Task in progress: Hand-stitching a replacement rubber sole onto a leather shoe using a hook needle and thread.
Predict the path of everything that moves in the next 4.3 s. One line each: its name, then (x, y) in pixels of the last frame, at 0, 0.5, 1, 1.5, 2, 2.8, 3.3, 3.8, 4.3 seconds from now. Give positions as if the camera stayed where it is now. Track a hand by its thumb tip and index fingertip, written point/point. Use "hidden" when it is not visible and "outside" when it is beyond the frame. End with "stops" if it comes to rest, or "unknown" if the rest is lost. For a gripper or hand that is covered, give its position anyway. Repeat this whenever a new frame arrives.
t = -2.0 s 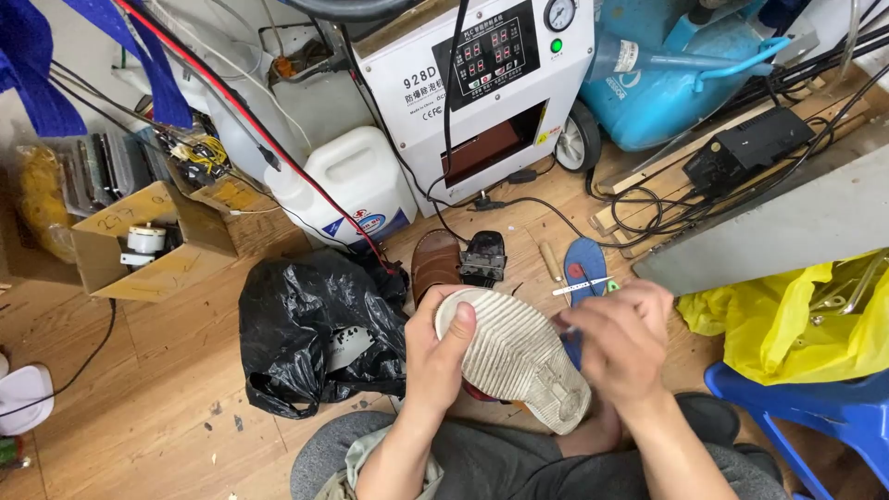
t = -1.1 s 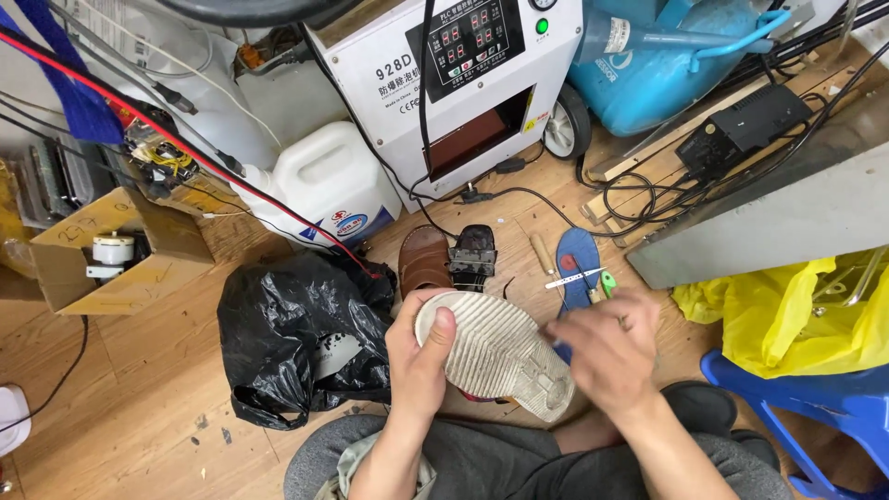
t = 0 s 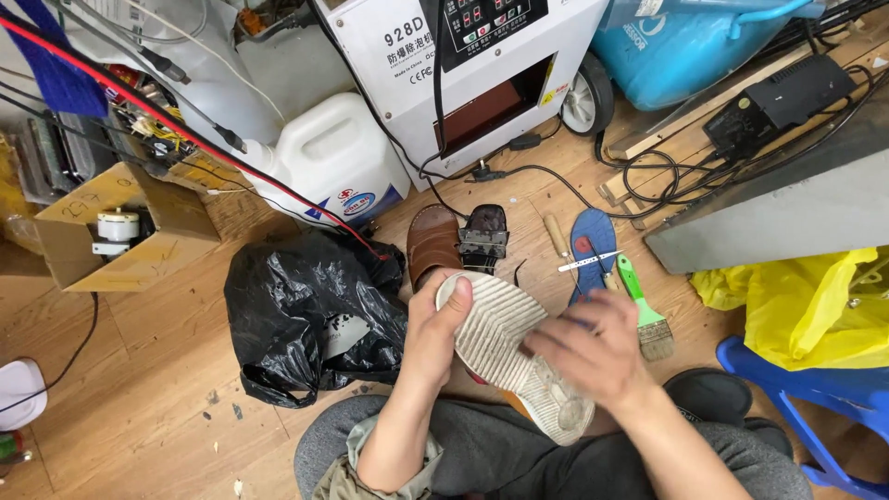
tan shoe with white ridged sole: (514, 354) (510, 356) (516, 362) (516, 359) (525, 364) (506, 342) (515, 343) (517, 343) (499, 330)
small brown sandpaper piece: (526, 347) (523, 348) (519, 349) (533, 333) (547, 317) (515, 350) (569, 295) (533, 340) (549, 335)
left hand: (471, 274)/(480, 279) (469, 274)/(478, 283) (478, 279)/(484, 288) (485, 280)/(491, 291) (480, 279)/(489, 290) (470, 288)/(476, 285) (467, 301)/(468, 292) (475, 306)/(475, 293) (440, 294)/(443, 285)
right hand: (537, 349)/(528, 340) (505, 373)/(503, 369) (512, 353)/(521, 341) (496, 384)/(496, 384) (556, 319)/(555, 311) (526, 349)/(521, 342) (592, 290)/(579, 291) (524, 350)/(536, 331) (545, 344)/(552, 325)

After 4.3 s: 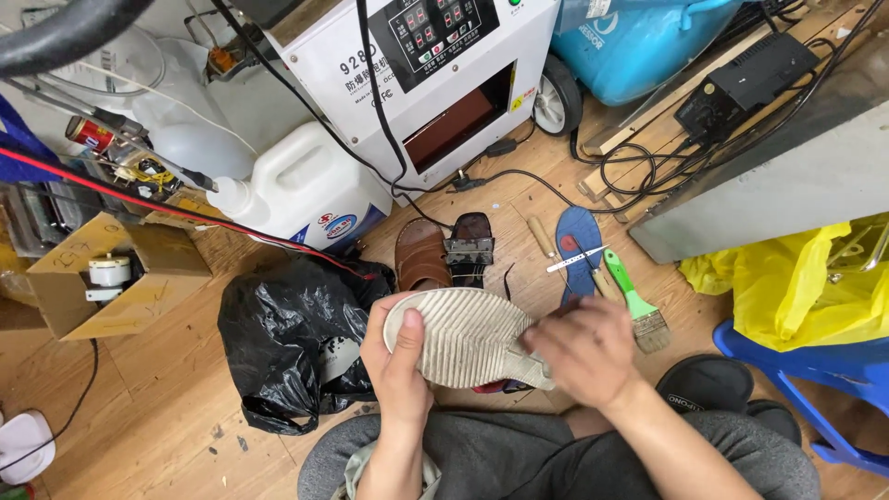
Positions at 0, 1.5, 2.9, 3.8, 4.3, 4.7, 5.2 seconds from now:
tan shoe with white ridged sole: (475, 342) (503, 376) (496, 375) (499, 374) (499, 376) (502, 375) (503, 387)
small brown sandpaper piece: (526, 342) (507, 333) hidden (496, 341) (518, 357) (534, 369) (553, 383)
left hand: (412, 312)/(417, 302) (468, 301)/(474, 308) (470, 301)/(474, 308) (470, 302)/(474, 309) (476, 302)/(479, 309) (470, 299)/(475, 301) (498, 313)/(493, 309)
right hand: (524, 350)/(528, 331) (517, 333)/(512, 324) (472, 366)/(481, 353) (491, 345)/(500, 330) (475, 372)/(482, 362) (543, 305)/(531, 310) (544, 392)/(546, 395)

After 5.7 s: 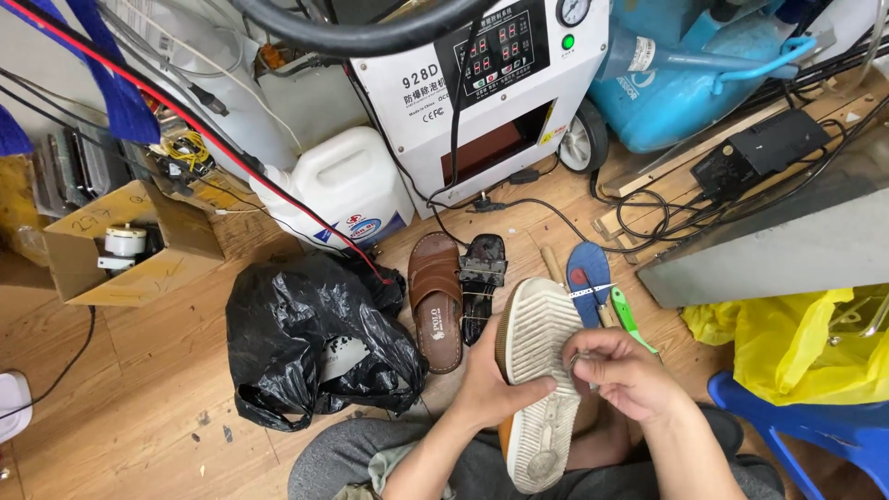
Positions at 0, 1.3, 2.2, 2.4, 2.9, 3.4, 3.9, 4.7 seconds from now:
tan shoe with white ridged sole: (540, 383) (546, 401) (544, 402) (551, 400) (545, 396) (542, 395) (549, 396) (551, 399)
small brown sandpaper piece: (578, 364) hidden hidden (585, 351) (605, 327) (598, 328) (591, 328) hidden
left hand: (554, 379)/(527, 314) (567, 406)/(550, 347) (571, 407)/(551, 355) (567, 404)/(547, 357) (557, 396)/(537, 351) (565, 398)/(547, 347) (563, 396)/(541, 351) (569, 396)/(551, 345)
right hand: (575, 369)/(566, 363) (584, 361)/(568, 358) (576, 369)/(559, 363) (607, 348)/(586, 349) (620, 324)/(610, 322) (566, 372)/(561, 363) (607, 325)/(592, 323) (579, 351)/(575, 343)

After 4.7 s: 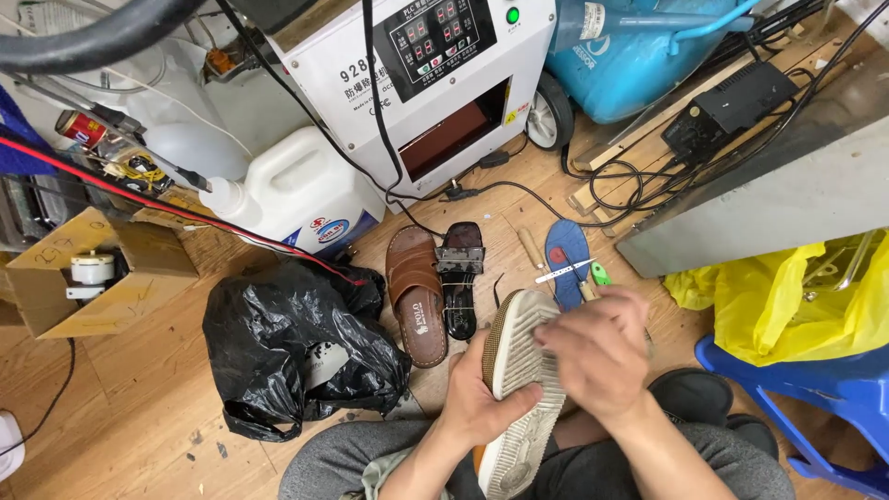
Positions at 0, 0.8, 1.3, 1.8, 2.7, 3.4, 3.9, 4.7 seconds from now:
tan shoe with white ridged sole: (522, 392) (511, 378) (515, 383) (524, 387) (525, 384) (509, 380) stops
small brown sandpaper piece: hidden (526, 319) (505, 341) (540, 308) (551, 299) (518, 329) (493, 351) (533, 315)
left hand: (540, 388)/(520, 336) (526, 374)/(496, 332) (530, 377)/(506, 349) (540, 391)/(512, 352) (538, 389)/(507, 346) (527, 376)/(504, 337) (523, 364)/(497, 355) (529, 375)/(499, 339)
right hand: (540, 343)/(536, 334) (544, 346)/(529, 313) (522, 371)/(512, 339) (550, 330)/(548, 309) (568, 326)/(561, 295) (534, 342)/(533, 313) (518, 378)/(507, 346) (544, 346)/(546, 317)

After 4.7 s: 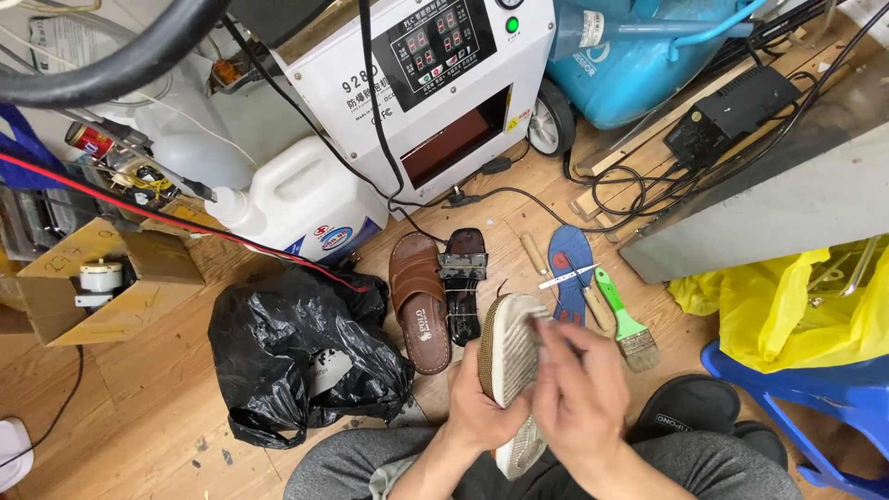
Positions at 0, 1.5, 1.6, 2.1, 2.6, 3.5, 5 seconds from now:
tan shoe with white ridged sole: (513, 382) (508, 431) (500, 435) (510, 418) (513, 400) (514, 392) (520, 389)
small brown sandpaper piece: (535, 322) (553, 328) (518, 375) (557, 316) (527, 347) (523, 357) (540, 346)
left hand: (532, 383)/(502, 346) (520, 423)/(533, 371) (522, 424)/(530, 369) (525, 414)/(516, 361) (531, 393)/(508, 339) (534, 389)/(508, 350) (533, 385)/(505, 341)
right hand: (547, 353)/(548, 325) (552, 321)/(545, 330) (519, 371)/(511, 381) (575, 303)/(558, 316) (540, 341)/(533, 341) (545, 356)/(529, 349) (547, 348)/(545, 338)

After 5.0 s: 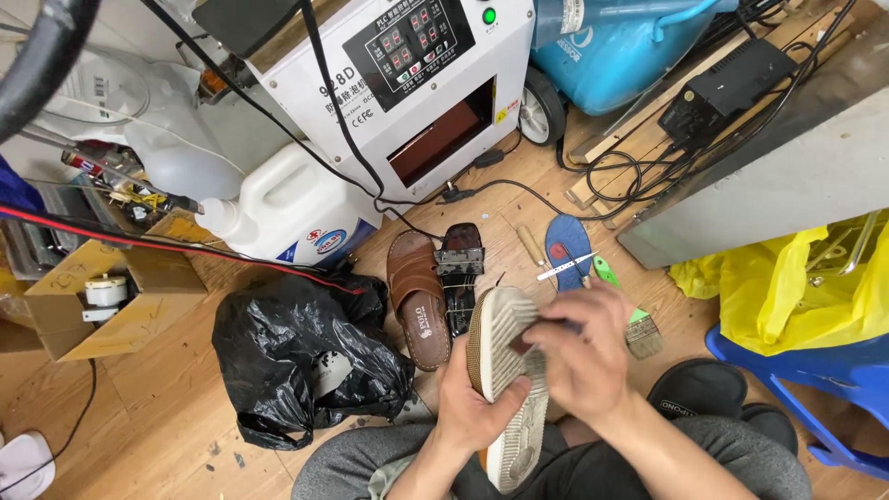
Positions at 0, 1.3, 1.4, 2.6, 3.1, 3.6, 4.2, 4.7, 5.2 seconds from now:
small brown sandpaper piece: (522, 342) (524, 328) (534, 312) (528, 310) (515, 335) (508, 346) (508, 346) (523, 311) (510, 336)
right hand: (529, 344)/(528, 334) (538, 324)/(529, 324) (562, 299)/(544, 306) (544, 299)/(534, 303) (526, 327)/(519, 322) (522, 348)/(516, 337) (525, 350)/(518, 338) (542, 297)/(529, 304) (521, 330)/(517, 324)

